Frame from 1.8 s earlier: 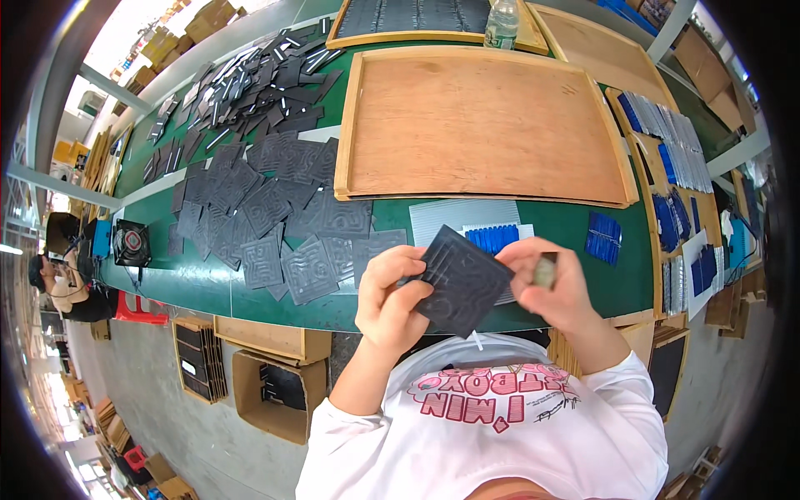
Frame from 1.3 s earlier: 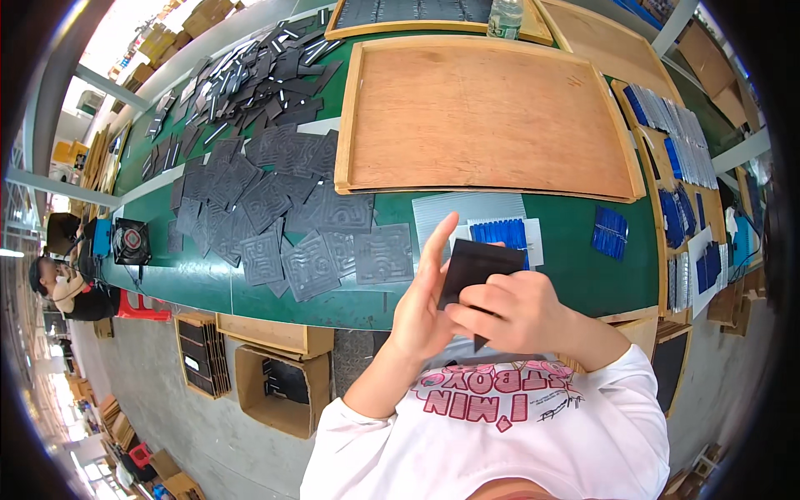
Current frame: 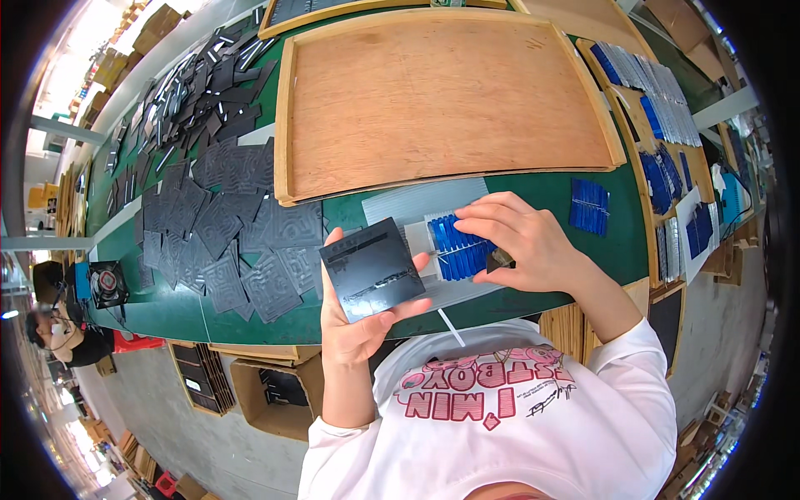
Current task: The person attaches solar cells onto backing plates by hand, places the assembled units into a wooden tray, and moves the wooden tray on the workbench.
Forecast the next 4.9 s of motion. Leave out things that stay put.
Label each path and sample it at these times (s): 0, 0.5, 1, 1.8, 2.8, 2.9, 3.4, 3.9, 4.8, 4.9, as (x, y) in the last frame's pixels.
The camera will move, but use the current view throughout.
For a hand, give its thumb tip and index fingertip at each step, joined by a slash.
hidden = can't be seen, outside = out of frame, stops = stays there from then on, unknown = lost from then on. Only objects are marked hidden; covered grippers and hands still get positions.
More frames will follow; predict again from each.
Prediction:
black square backing plate: (372, 269) (379, 256) (448, 253) (450, 252) (446, 250) (446, 250) (448, 251) (449, 255) (502, 255) (486, 252)
blue solar cell string: (461, 245) (467, 245) (470, 251) (461, 254) (459, 252) (459, 251) (457, 252) (451, 256) (517, 254) (538, 242)
small blade tool with taped handle: (499, 260) (515, 265) (522, 268) (507, 274) (503, 272) (503, 271) (503, 271) (502, 271) (560, 276) (583, 263)
left hand: (392, 326)/(341, 227) (409, 298)/(345, 221) (458, 296)/(414, 204) (458, 297)/(415, 204) (458, 296)/(412, 200) (459, 297)/(412, 201) (461, 301)/(415, 202) (469, 306)/(417, 205) (501, 302)/(464, 201) (493, 303)/(450, 204)
right hand: (482, 279)/(462, 228) (489, 281)/(471, 225) (481, 291)/(472, 221) (472, 290)/(456, 226) (477, 282)/(453, 224) (475, 281)/(452, 223) (473, 283)/(450, 223) (461, 298)/(453, 225) (524, 287)/(533, 218) (544, 279)/(556, 205)

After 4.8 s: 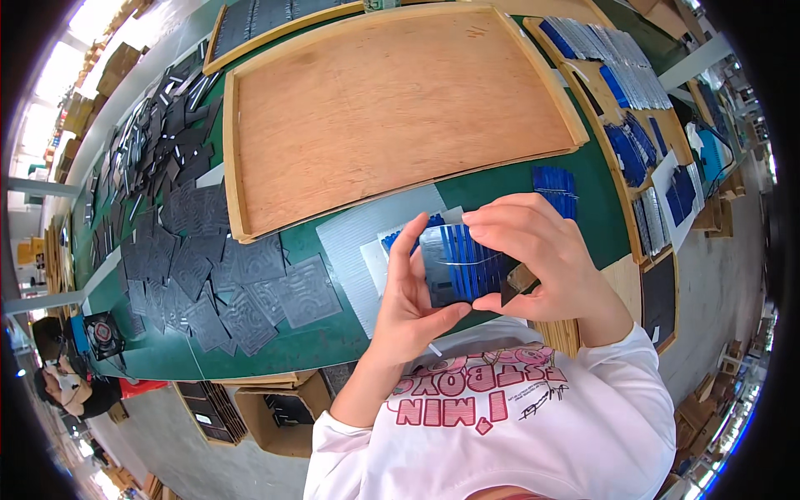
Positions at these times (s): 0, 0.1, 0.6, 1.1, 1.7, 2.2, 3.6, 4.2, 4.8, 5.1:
black square backing plate: (460, 264) (444, 263) (390, 416) (374, 466) (393, 452) (324, 280) (401, 264) (403, 271) stops
blue solar cell string: (471, 262) (494, 246) (552, 203) (547, 196) stops
blue solar cell string: (398, 241) (398, 241) (398, 241) (398, 241) (417, 258) (414, 260) (396, 269) (393, 277) stops
small blade tool with taped handle: (519, 281) (544, 262) (572, 227) (470, 269) (459, 266) (457, 267) (448, 274) (448, 282) stops
left hand: (466, 311)/(414, 214) (458, 313)/(400, 219) (387, 469)/(326, 461) outside/(299, 495) outside/(284, 471) (337, 329)/(274, 255) (416, 307)/(349, 231) (421, 313)/(354, 235) (426, 320)/(357, 235) (423, 322)/(357, 235)
right hand: (486, 294)/(476, 229) (507, 282)/(503, 208) (529, 232)/(535, 181) (446, 276)/(429, 244) (443, 287)/(411, 240) (445, 287)/(411, 241) (432, 291)/(392, 245) (430, 299)/(388, 252) stops

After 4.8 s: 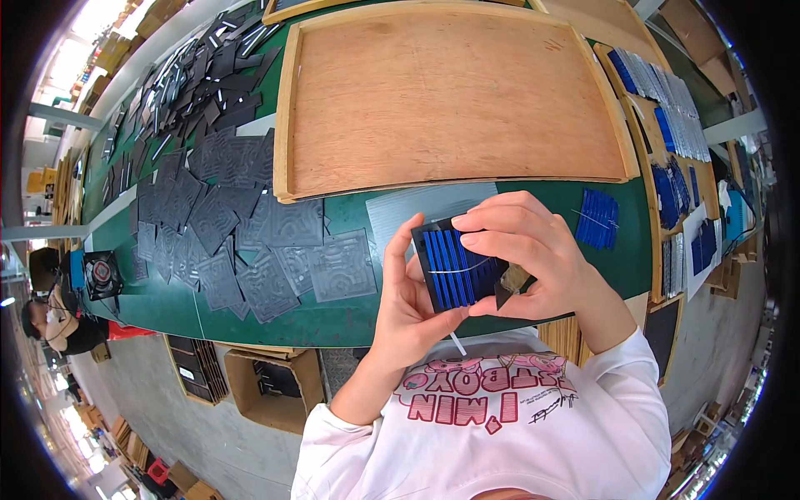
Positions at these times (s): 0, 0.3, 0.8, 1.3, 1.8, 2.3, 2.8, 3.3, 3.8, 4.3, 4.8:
black square backing plate: (458, 262) (458, 263) (459, 263) (457, 263) (462, 260) (464, 256) (473, 243) (475, 243) (468, 246) (479, 246) (471, 246)
blue solar cell string: (459, 266) (459, 267) (460, 267) (457, 266) (466, 261) (465, 259) (466, 250) (466, 250) (460, 252) (467, 250) (456, 248)
small blade tool with taped handle: (511, 281) (511, 282) (513, 282) (511, 280) (510, 277) (510, 275) (521, 254) (532, 234) (530, 231) (535, 224) (541, 217)
left hand: (467, 316)/(413, 216) (464, 318)/(413, 216) (464, 318)/(415, 215) (470, 311)/(413, 215) (445, 282)/(419, 214) (443, 278)/(418, 214) (443, 272)/(416, 211) (459, 281)/(416, 212) (455, 278)/(410, 215) (443, 271)/(419, 219) (427, 268)/(396, 214)
right hand: (478, 296)/(465, 242) (475, 299)/(465, 243) (473, 305)/(468, 242) (483, 291)/(467, 241) (490, 286)/(465, 233) (492, 283)/(467, 231) (474, 266)/(479, 188) (481, 260)/(484, 186) (480, 258)/(482, 187) (464, 269)/(467, 192) (493, 249)/(490, 194)

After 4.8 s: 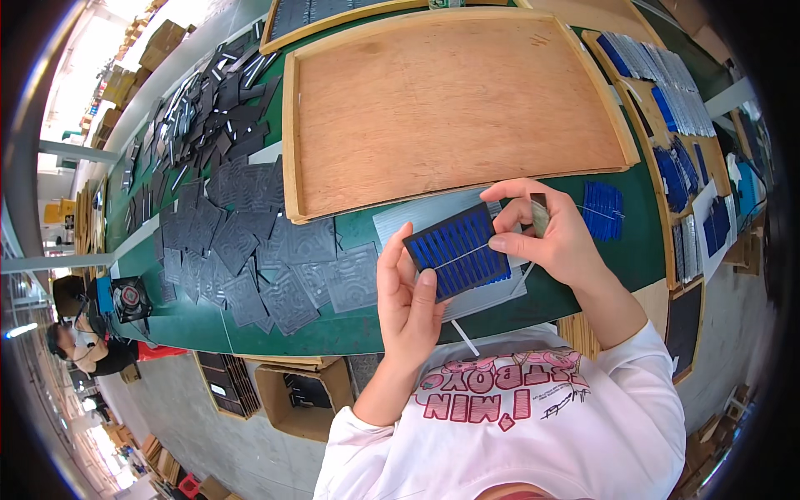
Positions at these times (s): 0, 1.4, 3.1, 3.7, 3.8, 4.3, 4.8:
black square backing plate: (458, 252) (339, 66) (320, 71) stops
black square backing plate: (352, 279) (354, 288) (439, 311) (420, 312) (438, 308) (442, 300) (382, 276)
small blade tool with taped handle: (538, 216) (351, 60) hidden (520, 272) (521, 264) (542, 259) (512, 274)
left hand: (432, 274)/(400, 226) (382, 309)/(342, 251) (376, 263)/(467, 267) (357, 291)/(456, 270) (390, 318)/(467, 283) (468, 330)/(414, 260) (346, 311)/(363, 231)
right hand: (494, 251)/(487, 199) (344, 84)/(337, 38) (449, 335)/(456, 316) (474, 292)/(480, 262) (477, 282)/(481, 259) (502, 267)/(498, 232) (490, 290)/(477, 239)

